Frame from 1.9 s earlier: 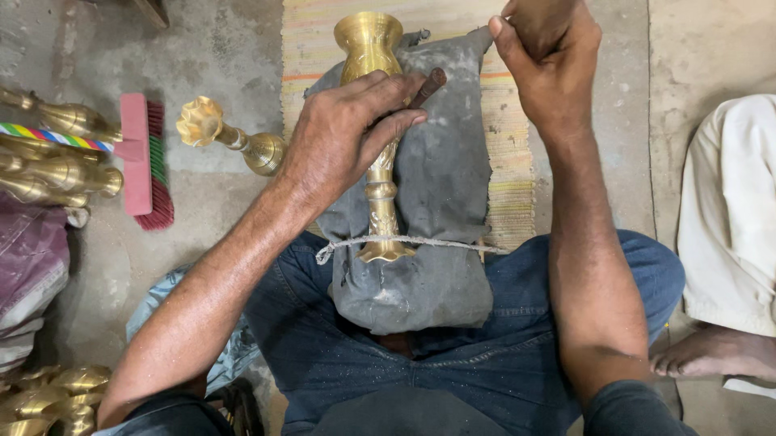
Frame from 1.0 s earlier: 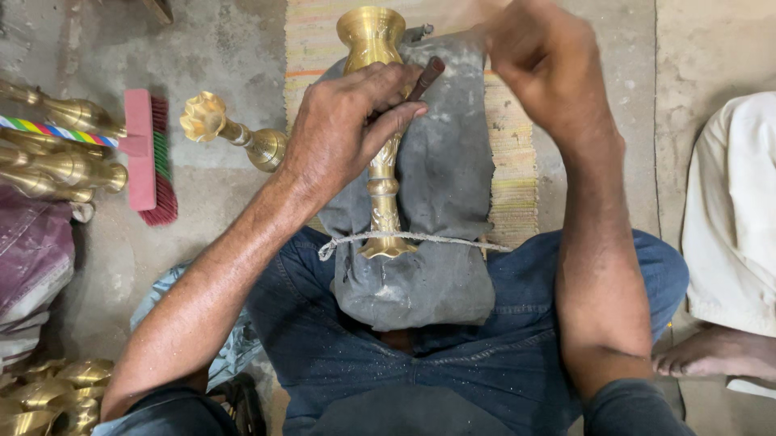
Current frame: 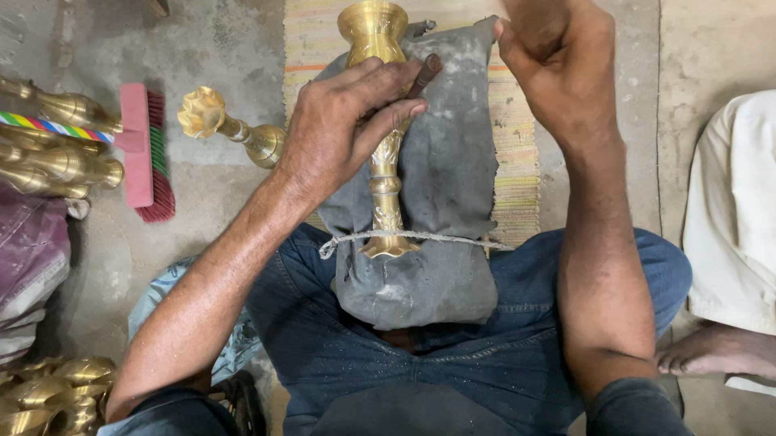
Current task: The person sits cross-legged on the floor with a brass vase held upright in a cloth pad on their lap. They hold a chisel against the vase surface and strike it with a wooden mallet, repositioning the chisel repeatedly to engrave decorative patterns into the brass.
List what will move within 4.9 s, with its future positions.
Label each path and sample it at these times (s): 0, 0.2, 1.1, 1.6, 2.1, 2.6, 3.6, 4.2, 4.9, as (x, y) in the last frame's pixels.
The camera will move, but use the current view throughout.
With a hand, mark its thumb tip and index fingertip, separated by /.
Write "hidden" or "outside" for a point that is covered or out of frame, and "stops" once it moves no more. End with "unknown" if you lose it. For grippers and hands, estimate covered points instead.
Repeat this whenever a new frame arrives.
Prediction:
metal chisel: (421, 82) (420, 84) (428, 49) (434, 54) (431, 49) (426, 55) (421, 51) stops
wooden mallet: (536, 22) (548, 19) (504, 11) (553, 8) (508, 17) (498, 24) (569, 12) (542, 12) (581, 11)
left hand: (418, 114)/(415, 70) (417, 117)/(411, 76) (430, 87)/(427, 37) (433, 88)/(428, 39) (430, 87)/(427, 36) (428, 87)/(419, 45) (420, 89)/(412, 42) (424, 86)/(416, 35) (418, 90)/(416, 41)
right hand: (503, 37)/(533, 53) (507, 33)/(529, 28) (518, 35)/outside (508, 21)/(549, 14) (543, 41)/(560, 26) (537, 36)/(560, 30) (539, 47)/(571, 20) (559, 56)/(578, 28) (540, 47)/outside

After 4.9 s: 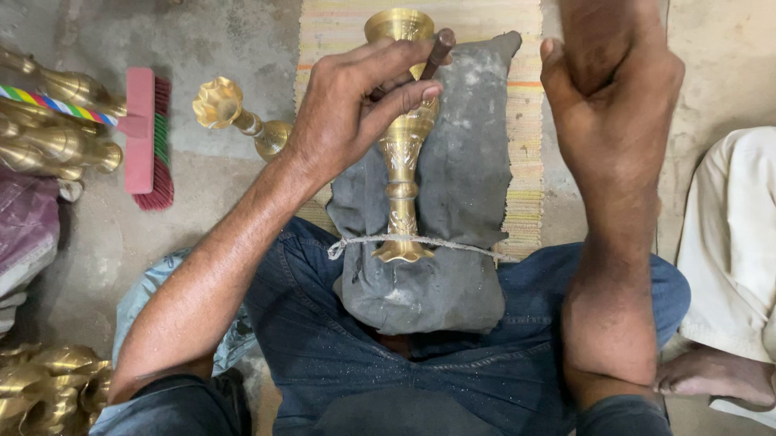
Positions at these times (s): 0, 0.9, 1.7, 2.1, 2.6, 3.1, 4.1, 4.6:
metal chisel: (434, 59) (424, 117) (431, 116) (430, 115) (431, 113) (429, 117) (423, 115) (429, 122)
wooden mallet: (597, 36) (495, 50) (516, 55) (515, 52) (520, 52) (474, 82) (528, 54) (481, 84)
left hand: (432, 98)/(433, 50) (424, 149)/(418, 110) (432, 146)/(424, 113) stops
right hand: (555, 66)/(582, 24) (516, 90)/(525, 44) (499, 103)/(524, 86) (495, 99)/(505, 57) (490, 99)/(523, 95) (499, 109)/(514, 83) (500, 91)/(523, 64) (520, 113)/(535, 77)

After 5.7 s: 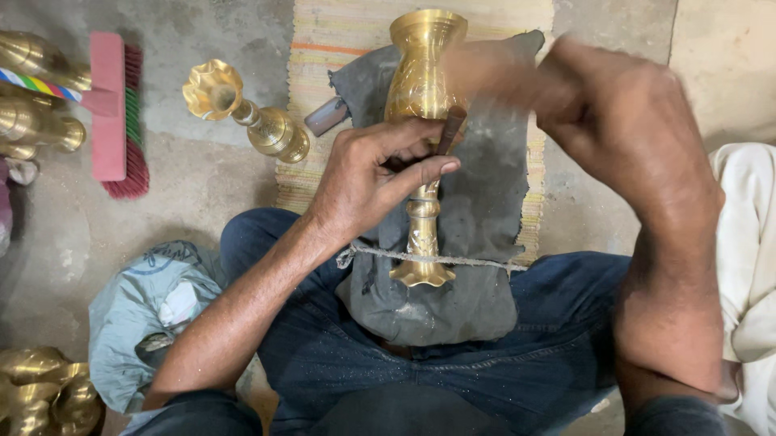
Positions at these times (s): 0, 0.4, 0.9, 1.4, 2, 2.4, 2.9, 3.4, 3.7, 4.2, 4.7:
metal chisel: (449, 134) (456, 127) (453, 127) (454, 127) (449, 133) (377, 127) (349, 138) (440, 122) stops
wooden mallet: (515, 76) (593, 34) (528, 75) (532, 65) (530, 73) (533, 23) (480, 49) (493, 48) (480, 60) (483, 85) (497, 61)
left hand: (447, 169)/(444, 130) (455, 163)/(454, 123) (458, 156)/(455, 122) (461, 154)/(464, 116) (455, 159)/(463, 125) (394, 139)/(390, 113) (365, 153)/(359, 125) (436, 156)/(433, 120) (436, 157)/(428, 117) (438, 157)/(429, 123) (438, 155)/(430, 124)
right hand: (546, 121)/(558, 67) (550, 79)/(588, 42) (589, 96)/(599, 53) (593, 71)/(610, 36) (603, 77)/(598, 36) (497, 95)/outside (443, 129)/outside (475, 98)/(496, 24) (506, 86)/(519, 51) (507, 110)/(517, 75) (508, 93)/(530, 64)

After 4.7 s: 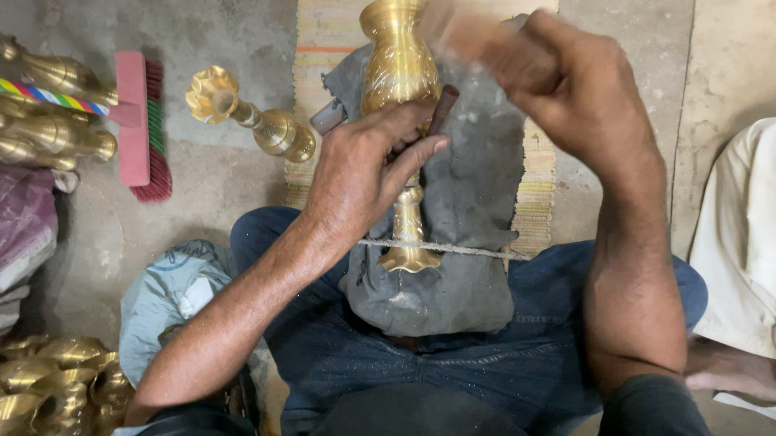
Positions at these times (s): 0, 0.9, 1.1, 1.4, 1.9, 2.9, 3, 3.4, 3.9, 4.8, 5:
wooden mallet: (500, 48) (509, 50) (513, 44) (533, 44) (486, 80) (503, 75) (499, 79) (493, 78) (512, 70) (512, 66) (506, 62)
left hand: (441, 148)/(433, 117) (437, 148)/(428, 110) (436, 154)/(429, 117) (434, 151)/(427, 110) (433, 155)/(429, 112) (433, 158)/(436, 112) (435, 156)/(439, 116) (436, 159)/(434, 114) (439, 159)/(442, 116) (440, 150)/(443, 108) (444, 157)/(451, 121)
right hand: (513, 81)/(534, 49) (513, 92)/(541, 58) (512, 89)/(535, 55) (517, 99)/(538, 64) (522, 96)/(536, 71) (527, 104)/(549, 66) (518, 94)/(546, 62) (521, 94)/(554, 69) (549, 91)/(565, 69) (571, 80)/(587, 46) (558, 65)/(583, 33)

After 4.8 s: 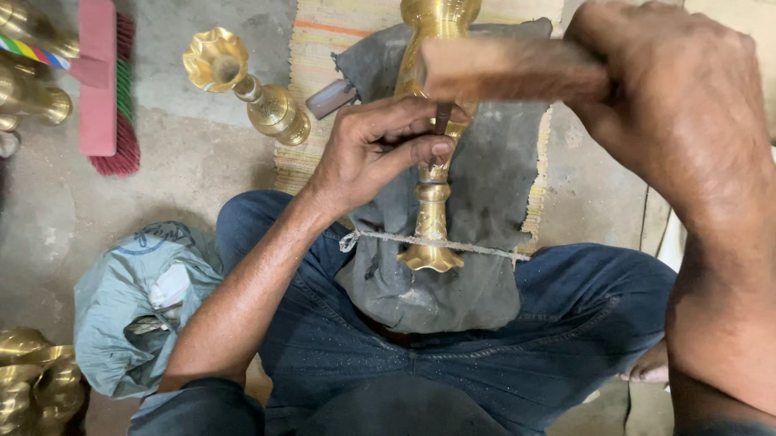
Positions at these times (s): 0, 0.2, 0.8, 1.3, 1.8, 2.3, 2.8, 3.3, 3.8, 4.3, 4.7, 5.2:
metal chisel: (441, 121) (442, 118) (364, 100) (371, 113) (434, 108) (438, 110) (439, 108) (439, 116) stops
wooden mallet: (519, 70) (514, 65) (458, 45) (464, 39) (492, 37) (502, 70) (518, 49) (490, 76) (500, 65) (494, 78) (566, 47) (569, 48)
left hand: (438, 147)/(445, 104) (442, 154)/(452, 118) (377, 113)/(374, 86) (386, 131)/(380, 99) (434, 144)/(429, 104) (439, 144)/(430, 107) (438, 147)/(432, 106) (440, 148)/(434, 104) (438, 148)/(437, 104) (437, 149)/(433, 107) (435, 155)/(442, 106) (436, 153)/(440, 111)
right hand: (572, 90)/(593, 58) (561, 74)/(591, 46) (458, 121)/outside (443, 127)/outside (496, 82)/(511, 24) (536, 94)/(555, 64) (513, 97)/(535, 47) (524, 107)/(541, 70) (533, 98)/(557, 61) (522, 104)/(547, 75) (536, 93)/(563, 65) (531, 89)/(554, 48)

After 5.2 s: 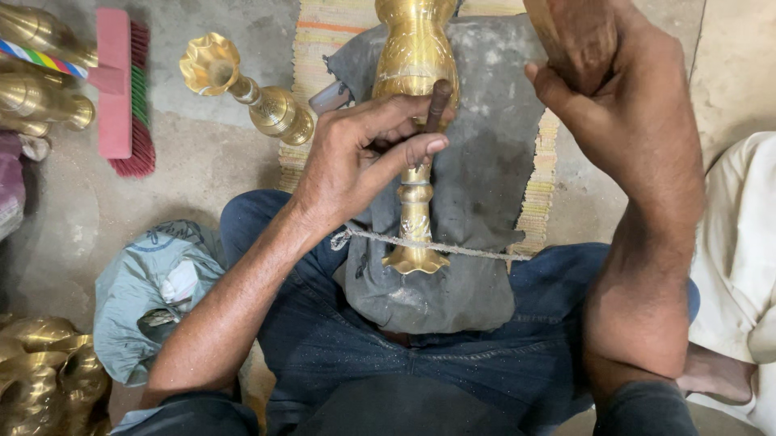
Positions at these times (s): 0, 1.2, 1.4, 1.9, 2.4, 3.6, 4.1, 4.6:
metal chisel: (436, 109) (435, 113) (442, 114) (342, 133) (452, 113) (445, 102) stops
wooden mallet: (576, 36) (534, 42) (520, 63) (432, 12) (504, 35) (540, 39) (489, 65) (507, 43)
left hand: (438, 150)/(442, 106) (439, 150)/(440, 102) (441, 150)/(444, 106) (357, 142)/(352, 119) (453, 146)/(455, 103) (445, 138)/(435, 100) stops
right hand: (536, 81)/(560, 37) (554, 87)/(581, 62) (561, 74)/(590, 48) (439, 101)/outside (466, 86)/(498, 29) (511, 80)/(552, 68) (514, 94)/(536, 64) (525, 81)/(546, 54)

